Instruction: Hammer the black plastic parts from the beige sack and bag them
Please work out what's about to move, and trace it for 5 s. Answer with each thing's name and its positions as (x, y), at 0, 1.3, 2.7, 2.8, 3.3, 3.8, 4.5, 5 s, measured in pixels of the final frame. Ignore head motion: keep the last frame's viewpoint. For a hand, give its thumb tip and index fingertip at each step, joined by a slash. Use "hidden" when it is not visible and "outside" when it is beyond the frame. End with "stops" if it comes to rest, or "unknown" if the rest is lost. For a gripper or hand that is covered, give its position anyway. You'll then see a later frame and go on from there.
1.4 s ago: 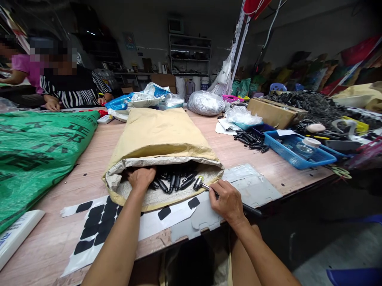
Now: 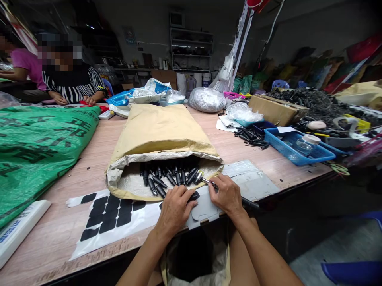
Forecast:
small hammer with black handle: (226, 192) (225, 219) (230, 202) stops
black plastic part: (190, 198) (186, 197) (187, 198) (188, 198) (213, 261) hidden hidden hidden
black plastic part: (160, 191) (160, 191) (160, 191) (160, 191) (160, 191) (160, 191) (156, 193) (191, 197)
left hand: (195, 201)/(195, 193) (189, 200)/(190, 194) (188, 203)/(188, 197) (189, 201)/(188, 196) (209, 269)/(212, 262) (192, 224)/(192, 223) (158, 197)/(155, 195) (189, 201)/(190, 196)
right hand: (211, 184)/(210, 183) (211, 202)/(201, 190) (217, 189)/(211, 182) stops

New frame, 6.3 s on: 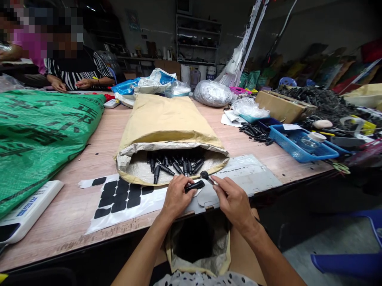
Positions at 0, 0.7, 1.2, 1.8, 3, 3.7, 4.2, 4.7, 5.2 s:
small hammer with black handle: (230, 199) (237, 188) (237, 188) (237, 188) (233, 198) (224, 207) (242, 195) stops
black plastic part: (194, 186) (215, 216) hidden hidden hidden hidden hidden hidden hidden
left hand: (193, 189)/(194, 186) (212, 219)/(213, 218) (212, 235)/(215, 235) (185, 168)/(194, 169) (195, 188)/(196, 184) (194, 188)/(195, 188) (195, 187)/(196, 185) (194, 188)/(198, 187) (193, 189)/(198, 188)
right hand: (217, 186)/(211, 176) (223, 178)/(219, 171) (223, 178)/(219, 172) (223, 178)/(219, 171) (220, 185)/(213, 177) (210, 194)/(201, 184) (223, 183)/(218, 174) (200, 192)/(201, 189) (201, 193)/(201, 188)

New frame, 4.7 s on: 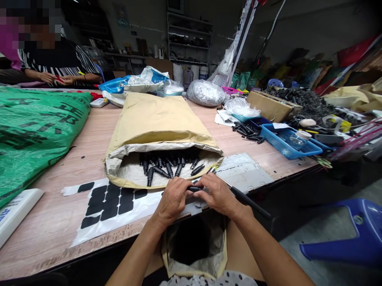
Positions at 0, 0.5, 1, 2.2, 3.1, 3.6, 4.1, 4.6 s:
black plastic part: (195, 188) (194, 189) (193, 189) (198, 208) hidden hidden hidden hidden
left hand: (190, 189)/(194, 188) (189, 190)/(194, 189) (191, 192)/(193, 189) (193, 199)/(194, 188) (181, 182)/(183, 180) (181, 185)/(185, 184) stops
right hand: (196, 192)/(197, 189) (197, 194)/(197, 189) (196, 194)/(199, 193) (204, 209)/(208, 211) (224, 182)/(222, 177) (221, 180)/(220, 177) stops

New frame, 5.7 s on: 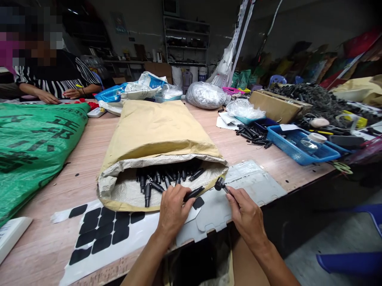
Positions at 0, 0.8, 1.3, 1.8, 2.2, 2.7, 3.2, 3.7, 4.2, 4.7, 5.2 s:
small hammer with black handle: (246, 214) (225, 213) (218, 216) (239, 197) (240, 198) (240, 198) (242, 199) (242, 198) (239, 205) (228, 213) (237, 204)
black plastic part: (194, 193) (190, 191) (190, 191) (192, 185) (198, 193) hidden hidden hidden hidden hidden hidden
black plastic part: hidden hidden hidden (177, 183) (177, 183) (177, 183) (177, 183) (193, 191) stops
left hand: (192, 198)/(191, 194) (190, 194)/(190, 189) (189, 195)/(190, 190) (183, 187)/(185, 198) (191, 197)/(192, 202) (203, 267)/(206, 259) (188, 197)/(187, 194) (192, 193)/(192, 191) (192, 193)/(193, 189) (192, 193)/(193, 189) (192, 192)/(192, 186)
right hand: (230, 196)/(225, 188) (211, 197)/(202, 185) (206, 201)/(196, 190) (226, 185)/(219, 176) (224, 185)/(219, 177) (225, 185)/(220, 177) (225, 186)/(220, 177) (225, 185)/(220, 177) (223, 185)/(215, 176) (211, 196)/(203, 187) (222, 188)/(215, 181)

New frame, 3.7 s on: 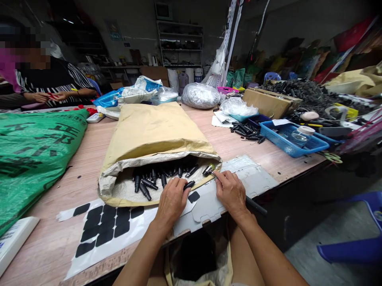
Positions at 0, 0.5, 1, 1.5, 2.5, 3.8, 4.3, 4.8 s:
small hammer with black handle: (233, 190) (229, 194) (219, 201) (230, 195) (231, 193) (231, 192) (224, 197) (220, 200)
black plastic part: (188, 186) (187, 186) (186, 187) (186, 185) (223, 254) hidden hidden hidden
black plastic part: (191, 172) (191, 172) (191, 172) (191, 172) (191, 172) (187, 180) (186, 185) (186, 186)
left hand: (187, 188)/(188, 186) (188, 188)/(189, 184) (188, 188)/(189, 185) (187, 188)/(187, 182) (217, 255)/(222, 248) (188, 182)/(187, 180) (188, 187)/(188, 184) (188, 188)/(188, 185)
right hand: (219, 180)/(214, 172) (215, 178)/(208, 170) (204, 189)/(196, 181) (215, 182)/(209, 175) (216, 182)/(211, 176) (216, 182)/(212, 176) (211, 182)/(204, 175) (205, 188)/(197, 181)

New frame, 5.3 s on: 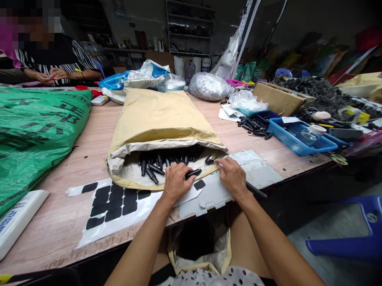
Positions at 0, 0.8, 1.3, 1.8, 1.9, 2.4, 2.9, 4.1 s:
black plastic part: (193, 173) (196, 170) (198, 176) (223, 210) (228, 235) hidden hidden hidden
left hand: (195, 177)/(194, 173) (196, 174)/(196, 171) (198, 179)/(198, 178) (215, 215)/(218, 207) (222, 238)/(224, 229) (192, 228)/(195, 218) (185, 240)/(188, 230) (192, 196)/(190, 191)

